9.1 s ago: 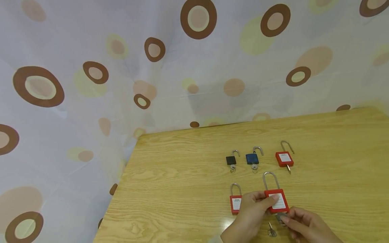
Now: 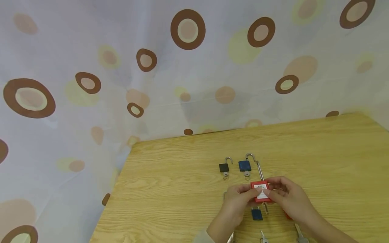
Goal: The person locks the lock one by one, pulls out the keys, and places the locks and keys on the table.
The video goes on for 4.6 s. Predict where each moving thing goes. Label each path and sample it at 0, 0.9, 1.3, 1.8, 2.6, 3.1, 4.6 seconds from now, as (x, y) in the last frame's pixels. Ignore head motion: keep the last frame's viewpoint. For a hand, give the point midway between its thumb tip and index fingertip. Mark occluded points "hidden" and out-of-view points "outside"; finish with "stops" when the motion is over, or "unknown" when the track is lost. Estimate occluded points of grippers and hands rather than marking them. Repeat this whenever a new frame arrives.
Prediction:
red padlock with white label: (261, 191) (262, 210) (264, 213) (267, 218) (264, 214) (265, 215) (257, 203)
silver keys for red padlock: (266, 210) (264, 236) (264, 237) (264, 238) (263, 237) (264, 237) (260, 223)
left hand: (262, 183) (263, 203) (263, 203) (266, 208) (264, 204) (264, 203) (256, 193)
right hand: (266, 182) (267, 200) (267, 182) (264, 180) (262, 181) (264, 180) (263, 217)

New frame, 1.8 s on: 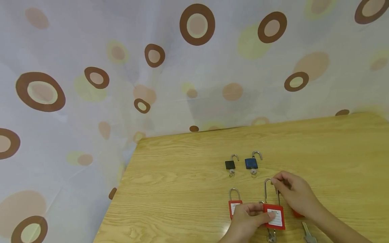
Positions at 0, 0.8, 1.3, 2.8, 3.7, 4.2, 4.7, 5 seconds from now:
red padlock with white label: (274, 216) (271, 212) (272, 213) (264, 201) (265, 200) (239, 182) (247, 190) (247, 190)
silver keys for red padlock: (272, 236) (271, 235) (271, 235) (267, 221) (268, 221) (279, 200) (285, 182) (287, 174)
left hand: (273, 206) (272, 203) (272, 202) (264, 192) (259, 186) (239, 175) (247, 181) (248, 182)
right hand: (272, 179) (270, 180) (271, 179) (270, 215) (271, 219) (282, 201) unknown

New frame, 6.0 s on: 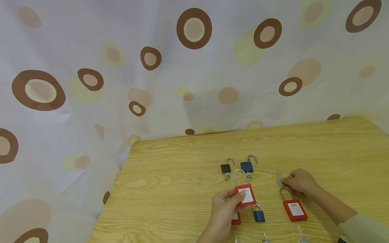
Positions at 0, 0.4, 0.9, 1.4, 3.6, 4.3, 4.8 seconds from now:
red padlock with white label: (246, 195) (248, 194) (258, 197) (270, 174) (276, 164) stops
left hand: (246, 187) (248, 186) (259, 188) (269, 167) (270, 161) (241, 159) (244, 165)
right hand: (287, 181) (284, 170) (265, 190) (277, 171) (282, 160) (255, 155) (253, 165)

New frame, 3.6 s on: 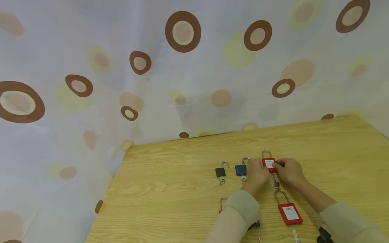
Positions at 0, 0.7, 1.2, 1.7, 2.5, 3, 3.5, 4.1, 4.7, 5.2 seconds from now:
larger blue padlock: (241, 170) (241, 170) (239, 169) (239, 168) (242, 182) (249, 213) (246, 217) (251, 225) (249, 226) (248, 228)
small silver keys on ring: (244, 179) (244, 179) (242, 178) (242, 179) (246, 195) (253, 228) (251, 232) (255, 241) (252, 242) outside
left hand: (264, 162) (236, 161) (238, 167) unknown
right hand: (276, 161) (249, 157) (247, 166) (249, 166) (251, 175) (259, 205) (257, 205) (252, 195) (249, 196) (249, 201)

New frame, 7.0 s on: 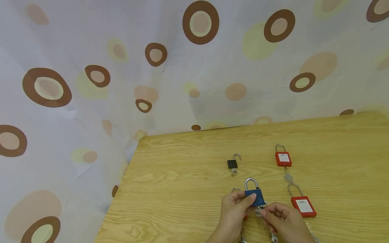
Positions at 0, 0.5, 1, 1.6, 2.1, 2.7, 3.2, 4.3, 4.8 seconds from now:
larger blue padlock: (255, 198) (240, 184) (234, 189) (234, 190) (237, 192) (246, 187) (252, 175) (256, 163) (256, 163)
small silver keys on ring: (260, 212) (256, 226) (260, 188) (260, 181) (260, 182) hidden hidden (260, 183) (260, 183)
left hand: (257, 190) (244, 180) (237, 183) (237, 185) (239, 185) (247, 181) (253, 171) unknown
right hand: (261, 208) (261, 221) (263, 190) (265, 183) (265, 184) (253, 177) (259, 169) (261, 160) (261, 161)

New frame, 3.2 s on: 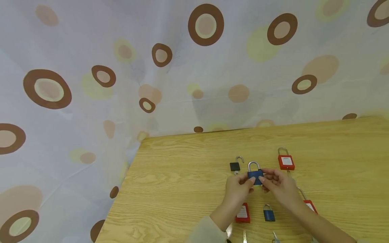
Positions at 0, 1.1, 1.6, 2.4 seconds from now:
larger blue padlock: (256, 178) (259, 165) (259, 166) hidden
right hand: (262, 171) (264, 163) (263, 164) (253, 151)

